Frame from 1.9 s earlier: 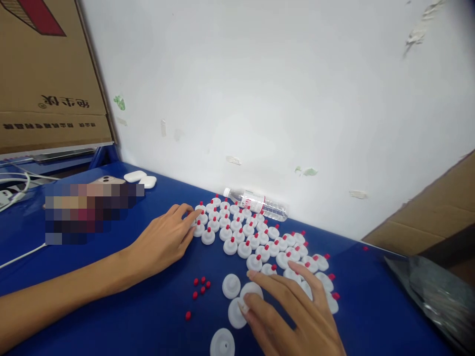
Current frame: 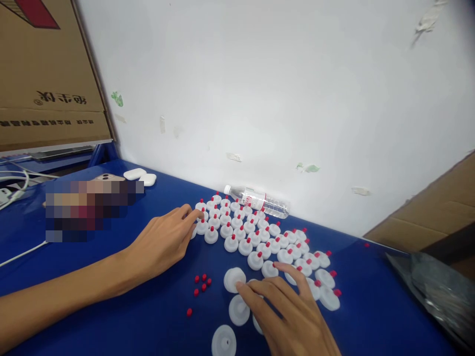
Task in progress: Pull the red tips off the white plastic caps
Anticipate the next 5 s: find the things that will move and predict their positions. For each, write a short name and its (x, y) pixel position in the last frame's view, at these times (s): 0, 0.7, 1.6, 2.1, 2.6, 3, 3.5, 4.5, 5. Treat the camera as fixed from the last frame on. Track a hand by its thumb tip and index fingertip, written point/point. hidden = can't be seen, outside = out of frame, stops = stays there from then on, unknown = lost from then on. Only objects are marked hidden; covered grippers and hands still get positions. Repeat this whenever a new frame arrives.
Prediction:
white plastic cap: (193, 231) (195, 235) (195, 237) (195, 236) (199, 237) (201, 238) (215, 248) (229, 337) (267, 289)
white plastic cap: (236, 280) (241, 277) (239, 280) (243, 276) (244, 273) (251, 266) stops
left hand: (190, 225)/(199, 221) (191, 228)/(200, 228) (187, 230)/(196, 234) (188, 230)/(197, 234) (196, 230)/(201, 232) (201, 230)/(205, 231) (212, 254)/(213, 252) (209, 325)/(204, 331) (205, 246)/(198, 261)
right hand: (260, 297)/(238, 287) (264, 290)/(243, 281) (264, 289)/(243, 284) (268, 291)/(243, 279) (274, 286)/(247, 276) (279, 283)/(253, 269) (266, 284)/(254, 261) (234, 327)/(223, 304) (273, 283)/(255, 266)

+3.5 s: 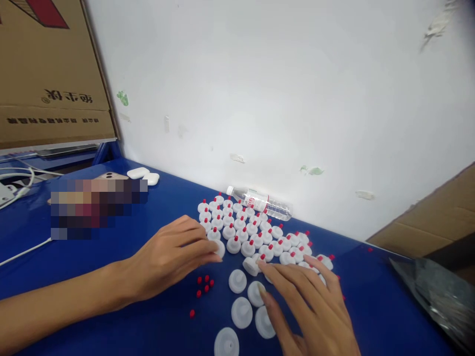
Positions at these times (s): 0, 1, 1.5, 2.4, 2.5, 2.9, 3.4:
white plastic cap: (217, 249) (231, 340) (269, 292) (286, 266) (287, 266) (272, 289) (291, 318)
left hand: (216, 256)/(217, 253) (213, 328)/(207, 333) (209, 247)/(201, 262) (213, 255)/(215, 262) (213, 256)/(213, 264) (211, 258)/(209, 269) (209, 261)/(208, 271)
right hand: (270, 287)/(259, 264) (240, 330)/(227, 306) (277, 286)/(259, 268) (290, 270)/(285, 266) (289, 268)/(285, 266) (283, 275)/(279, 285) (273, 277)/(268, 273)

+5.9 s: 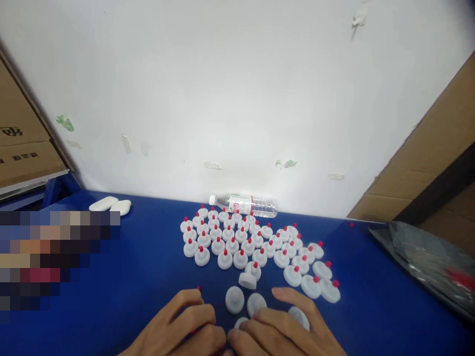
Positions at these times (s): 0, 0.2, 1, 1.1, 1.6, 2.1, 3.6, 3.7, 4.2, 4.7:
white plastic cap: hidden hidden (296, 260) (296, 261) (286, 314) stops
white plastic cap: (292, 276) (292, 276) (292, 276) (292, 276) (292, 275) (291, 274) (283, 262) (277, 265) (278, 269) (279, 274)
small red tip: hidden hidden hidden hidden hidden (295, 267) hidden hidden hidden (208, 294)

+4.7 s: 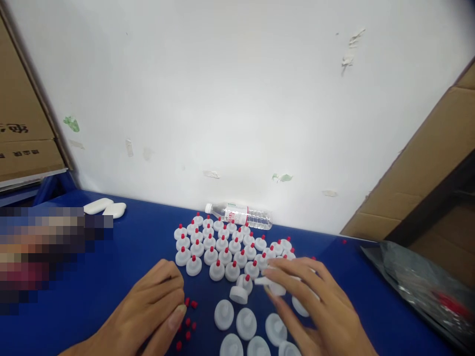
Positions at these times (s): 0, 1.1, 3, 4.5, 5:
white plastic cap: (272, 286) (268, 301) stops
white plastic cap: hidden hidden hidden (274, 276) (268, 285)
right hand: (280, 292)/(262, 280) (281, 269)/(277, 269) (282, 286)/(265, 271) (274, 285)/(268, 262) unknown

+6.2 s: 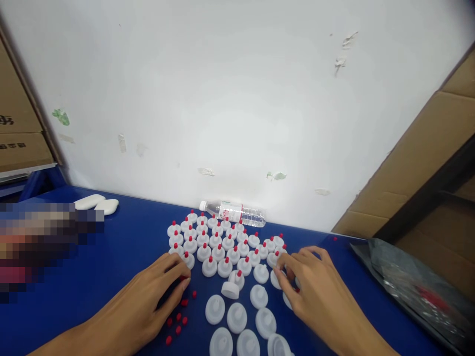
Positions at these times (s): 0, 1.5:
left hand: (186, 279)/(189, 288) (187, 275)/(183, 298)
right hand: (277, 265)/(280, 278) (281, 290)/(287, 289)

